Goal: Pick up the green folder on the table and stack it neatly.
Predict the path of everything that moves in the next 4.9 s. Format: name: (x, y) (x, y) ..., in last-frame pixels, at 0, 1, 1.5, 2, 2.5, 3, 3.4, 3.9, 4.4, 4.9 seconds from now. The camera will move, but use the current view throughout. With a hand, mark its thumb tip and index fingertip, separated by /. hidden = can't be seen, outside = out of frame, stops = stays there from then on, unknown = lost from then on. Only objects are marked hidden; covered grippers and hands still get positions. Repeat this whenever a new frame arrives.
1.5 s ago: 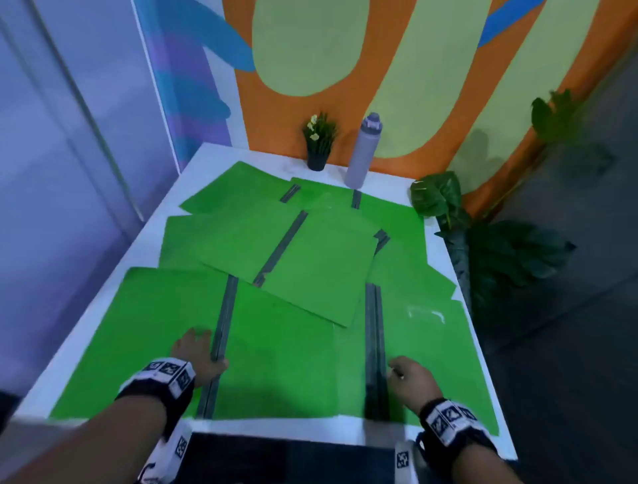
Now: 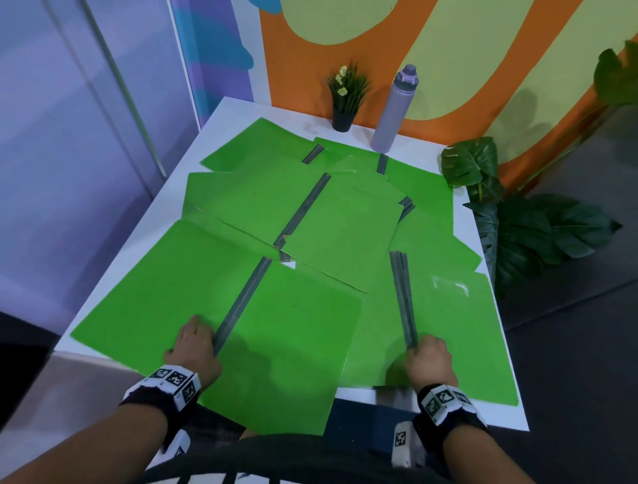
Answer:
green folder with grey spine: (234, 317) (211, 322) (230, 289) (228, 215) (280, 281) (256, 341) (251, 367) hidden hidden hidden
green folder with white scuff mark: (411, 319) (351, 259) (364, 227) (368, 234) (371, 226) (302, 291) (295, 304) (270, 246) (265, 236) (276, 233)
green folder with grey spine: (304, 213) (304, 213) (304, 213) (304, 213) (304, 213) (304, 213) (304, 213) (304, 213) (304, 213) (357, 213)
left hand: (215, 361)/(215, 343) (163, 387)/(198, 328) (165, 331)/(207, 294) (119, 215)/(153, 166) (210, 323)/(222, 294) (249, 301)/(247, 313) (253, 317)/(246, 322) (229, 280)/(222, 264) (224, 234)/(225, 236) (236, 204)/(234, 218)
right hand: (415, 350)/(416, 350) (406, 302)/(379, 277) (423, 276)/(402, 241) (423, 272)/(407, 237) (420, 270)/(409, 223) (312, 315)/(314, 302) (359, 335)/(361, 299) (381, 297)/(385, 279) (377, 251)/(391, 238) (374, 240)/(388, 225)

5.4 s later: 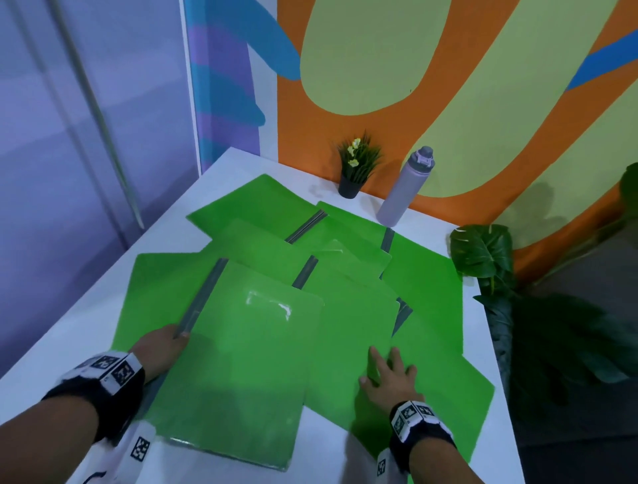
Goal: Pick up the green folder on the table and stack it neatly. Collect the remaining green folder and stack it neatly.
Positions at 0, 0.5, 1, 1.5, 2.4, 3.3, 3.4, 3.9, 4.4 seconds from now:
green folder with white scuff mark: (239, 364) (222, 405) (165, 229) (200, 258) hidden hidden hidden hidden hidden
green folder with grey spine: (344, 321) (328, 424) (355, 386) (307, 386) (327, 474) outside outside (323, 365) (255, 403)
green folder with grey spine: (159, 294) (159, 294) (159, 294) (159, 294) (226, 348) (201, 355) (204, 355) (231, 140) (208, 339)
left hand: (189, 328)/(184, 337) (165, 367)/(163, 381) (79, 228)/(82, 228) (154, 264)/(167, 273) (250, 362)/(216, 338) (219, 380)/(196, 391) (215, 377)/(197, 389) (132, 222)/(126, 191) (179, 359)/(190, 334)
right hand: (358, 377)/(370, 347) (363, 402)/(386, 385) (440, 311)/(463, 293) (393, 307)/(418, 291) (408, 381)/(426, 349) (393, 389)/(412, 356) (393, 387)/(411, 354) (419, 348)/(442, 331) (356, 358)/(376, 340)

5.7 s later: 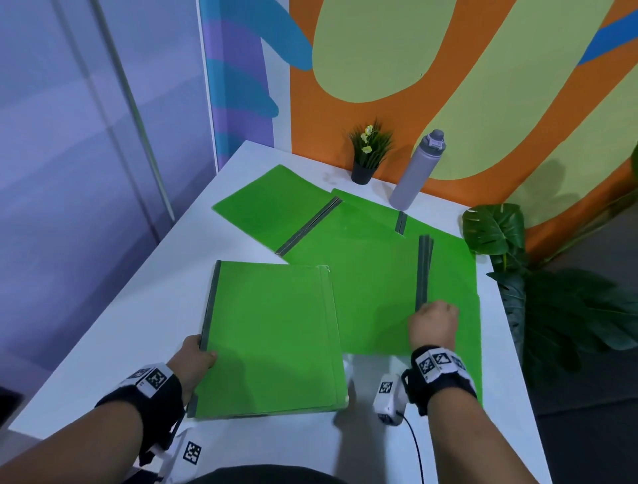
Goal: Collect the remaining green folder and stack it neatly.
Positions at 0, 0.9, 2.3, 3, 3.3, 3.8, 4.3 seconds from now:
green folder with grey spine: (271, 337) (236, 368) hidden hidden hidden hidden hidden
green folder with grey spine: (409, 294) (290, 311) (239, 364) (215, 337) (236, 374) (166, 306) hidden
green folder with grey spine: (307, 225) (307, 225) (321, 263) (354, 172) (264, 243) (254, 325) (262, 289)
green folder with grey spine: (414, 228) (414, 228) (443, 327) (400, 310) (400, 310) (400, 310) (412, 308)
left hand: (214, 358)/(207, 343) (238, 317)/(214, 349) (179, 354)/(156, 341) (154, 337)/(147, 343) (175, 328)/(173, 344) (180, 304)/(173, 329) (203, 289)/(198, 264)
right hand: (425, 310)/(427, 312) (341, 307)/(334, 307) (373, 333)/(395, 332) (409, 207)/(425, 180) (337, 257)/(340, 230) (313, 307)/(313, 282) (323, 289)/(350, 267)

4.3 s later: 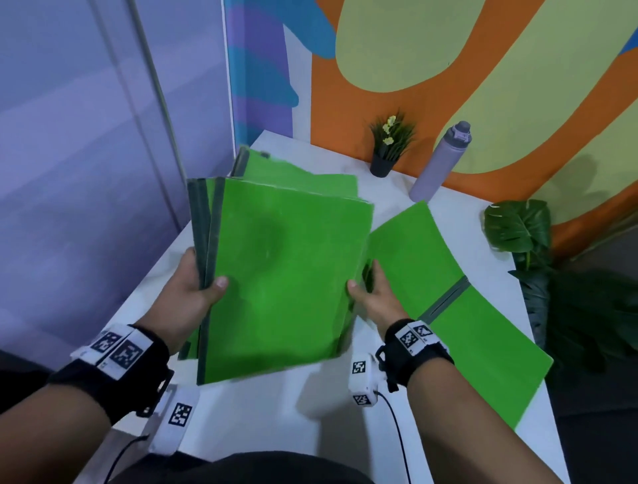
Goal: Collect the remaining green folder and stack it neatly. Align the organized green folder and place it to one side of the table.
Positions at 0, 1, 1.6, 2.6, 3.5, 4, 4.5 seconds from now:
green folder with grey spine: (284, 279) (310, 262) (330, 277) (365, 316) (362, 307) (350, 292) (327, 287)
green folder with grey spine: (444, 304) (438, 288) (438, 288) (236, 309) (271, 290) (339, 195) (326, 209)
left hand: (228, 278)/(224, 253) (252, 266)/(242, 233) (283, 297)/(275, 250) (234, 320)/(224, 313) (231, 281)/(246, 242) (261, 311)/(280, 280) (269, 306)/(268, 253)
right hand: (344, 281)/(370, 260) (362, 282)/(392, 263) (378, 297)/(390, 272) (416, 313)/(417, 303) (415, 307)/(421, 300) (398, 292)/(404, 279) (382, 297)/(403, 262)

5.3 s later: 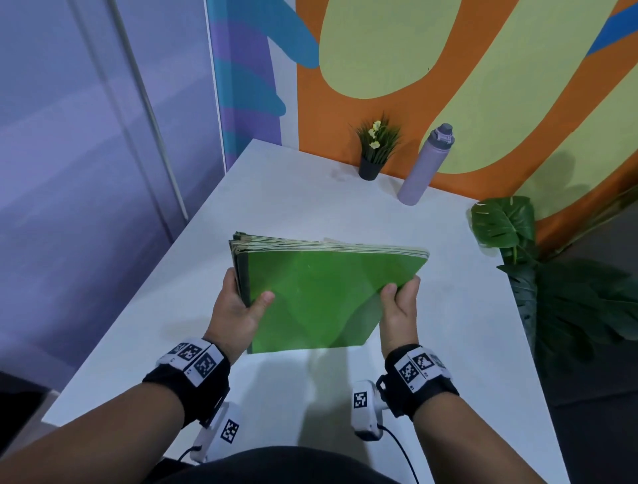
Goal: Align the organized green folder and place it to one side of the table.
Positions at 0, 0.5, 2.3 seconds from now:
green folder with grey spine: (321, 297) (319, 269) (284, 217)
left hand: (271, 291)/(260, 264) (265, 280)/(255, 269) (272, 242)/(264, 245)
right hand: (388, 285)/(390, 285) (378, 285)/(378, 288) (360, 353)/(364, 323)

